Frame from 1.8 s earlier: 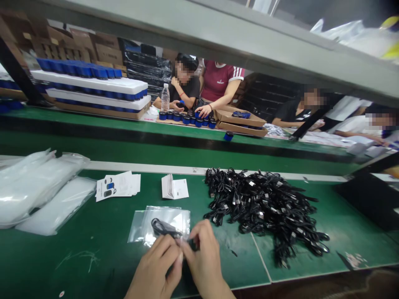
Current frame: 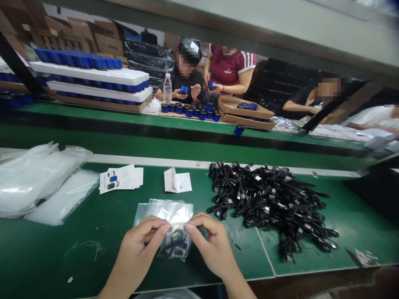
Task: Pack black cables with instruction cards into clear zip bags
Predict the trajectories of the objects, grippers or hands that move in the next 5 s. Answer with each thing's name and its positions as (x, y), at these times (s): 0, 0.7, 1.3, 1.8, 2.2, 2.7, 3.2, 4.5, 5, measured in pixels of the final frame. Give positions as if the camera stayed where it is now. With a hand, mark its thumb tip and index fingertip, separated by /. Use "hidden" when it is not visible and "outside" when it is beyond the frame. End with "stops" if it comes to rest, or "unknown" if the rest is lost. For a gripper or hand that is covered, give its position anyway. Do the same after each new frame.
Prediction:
clear zip bag: (175, 239) (174, 236) (173, 247) (169, 255) (162, 266) hidden hidden hidden hidden
coiled black cable: (175, 241) (174, 243) (172, 242) (170, 249) (161, 259) hidden hidden hidden hidden
folded instruction card: (176, 248) (175, 253) (174, 256) (169, 263) (163, 274) hidden hidden hidden hidden
clear zip bag: hidden hidden hidden hidden hidden (172, 231) (162, 242) (161, 246) (164, 235)
left hand: (167, 227)/(168, 233) (172, 233)/(178, 236) (171, 229)/(174, 234) (169, 230)/(171, 240) (160, 235)/(166, 243) unknown
right hand: (188, 225)/(185, 235) (178, 227)/(176, 231) (180, 223)/(179, 232) (180, 235)/(177, 244) (168, 244)/(172, 251) (172, 240)/(175, 215) (170, 235)/(166, 239) (167, 242)/(164, 249) (176, 244)/(169, 247)

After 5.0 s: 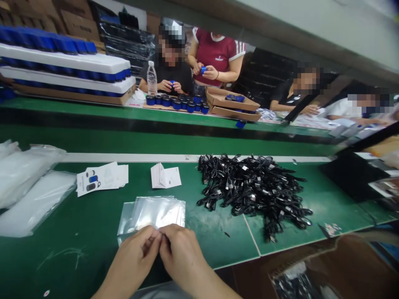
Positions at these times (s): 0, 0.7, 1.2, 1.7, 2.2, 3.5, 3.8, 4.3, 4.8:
clear zip bag: (153, 233) (149, 221) (155, 221) (128, 208) (112, 200) (137, 245) (139, 235) (142, 240) (140, 235)
folded instruction card: hidden hidden (167, 176) (165, 219) (143, 244) (166, 224) (164, 229) (162, 237) (153, 239)
left hand: (160, 236)/(155, 251) (143, 236)/(139, 249) (148, 230)/(146, 240) (128, 210)/(130, 219) (122, 210)/(123, 218) (136, 228)/(137, 235) (139, 227)/(144, 235) (144, 231)/(137, 227) (144, 237)/(141, 252)
right hand: (165, 240)/(159, 245) (162, 212)/(159, 210) (159, 170)/(163, 167) (169, 210)/(167, 221) (136, 248)/(146, 223) (164, 227)/(169, 241) (164, 233)/(165, 244) (162, 237)/(167, 243) (157, 245)/(150, 249)

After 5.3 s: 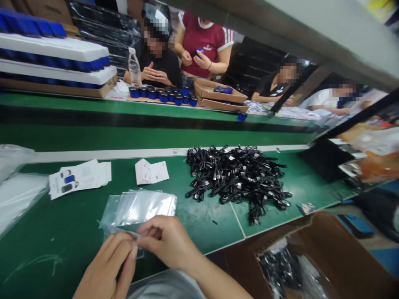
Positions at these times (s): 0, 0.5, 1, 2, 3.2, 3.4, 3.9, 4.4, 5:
clear zip bag: (122, 235) (124, 231) (124, 234) (124, 237) (128, 233) (140, 248) (135, 245) (139, 243) (143, 240)
folded instruction card: (127, 238) (115, 229) (115, 233) (121, 238) (121, 232) (133, 251) (133, 252) (138, 250) (144, 248)
coiled black cable: hidden (206, 174) (151, 230) (143, 243) (131, 233) (133, 248) (124, 243) (130, 242) (140, 239)
left hand: (136, 251)/(138, 255) (142, 231)/(138, 240) (140, 228)/(139, 240) (132, 247)/(138, 247) (140, 250)/(149, 250) (150, 252)/(144, 223) (136, 226)/(135, 239) (126, 225)/(128, 232) (129, 223)/(139, 228)
right hand: (137, 240)/(135, 231) (210, 178)/(200, 177) (159, 223)/(164, 243) (145, 239)/(138, 243) (148, 232)/(148, 238) (143, 243)/(154, 243) (156, 230)/(155, 233) (156, 225)/(155, 232) (151, 221)/(148, 235)

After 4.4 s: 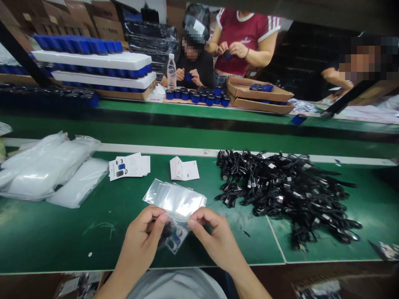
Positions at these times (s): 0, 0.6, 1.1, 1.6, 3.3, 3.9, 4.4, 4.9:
folded instruction card: (175, 239) (181, 239) (181, 243) (182, 247) hidden hidden hidden hidden
coiled black cable: (168, 230) (177, 229) (178, 241) (180, 237) hidden hidden hidden hidden
clear zip bag: hidden hidden hidden hidden (148, 234) (163, 222) (178, 209) (182, 210)
left hand: (165, 214)/(166, 220) (169, 213)/(175, 220) (172, 226)/(184, 230) (177, 219)/(182, 222) (148, 239)/(153, 220) (157, 222)/(152, 210) unknown
right hand: (190, 220)/(189, 227) (187, 215)/(184, 228) (180, 226)/(181, 228) (187, 219)/(183, 222) (161, 243)/(154, 245) (179, 230)/(182, 235) (166, 235)/(174, 235) (180, 232)/(174, 239)

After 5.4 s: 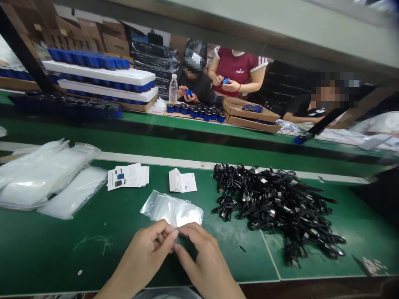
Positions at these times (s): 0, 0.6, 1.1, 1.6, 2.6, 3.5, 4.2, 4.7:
clear zip bag: (176, 235) (168, 221) (168, 255) (166, 244) (176, 236) stops
left hand: (176, 231)/(174, 245) (169, 225)/(168, 219) (174, 235)/(169, 246) (170, 235)/(167, 226) (173, 239)/(174, 236) (175, 242)/(166, 238) (177, 240)/(176, 240) (171, 241)/(169, 257)
right hand: (179, 246)/(172, 235) (183, 239)/(171, 248) (183, 246)/(177, 258) (178, 246)/(179, 253) (181, 244)/(175, 250) (184, 242)/(179, 255) (183, 244)/(174, 245) (188, 236)/(184, 246)

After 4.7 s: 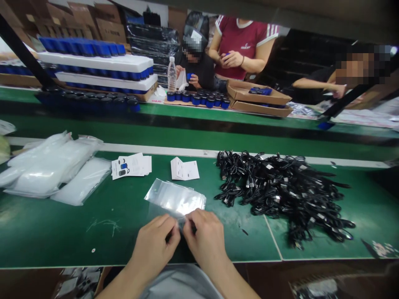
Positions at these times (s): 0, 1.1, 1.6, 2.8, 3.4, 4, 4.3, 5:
clear zip bag: (180, 221) (161, 204) (155, 196) (163, 191) (169, 203) (172, 215) (169, 221) (166, 216)
folded instruction card: hidden (182, 169) (187, 170) (178, 218) (179, 209) (169, 213) (163, 219) (159, 215)
left hand: (173, 225)/(173, 239) (167, 217)/(166, 228) (155, 201)/(158, 209) (163, 204)/(162, 215) (177, 216)/(177, 224) (182, 237)/(184, 244) (184, 225)/(183, 237) (179, 215)/(179, 226)
right hand: (190, 220)/(186, 229) (171, 163)/(179, 159) (188, 166)/(185, 171) (180, 218)/(174, 214) (185, 216)/(181, 220) (184, 221)/(186, 211) (190, 221)/(184, 221) (217, 199)/(212, 190)

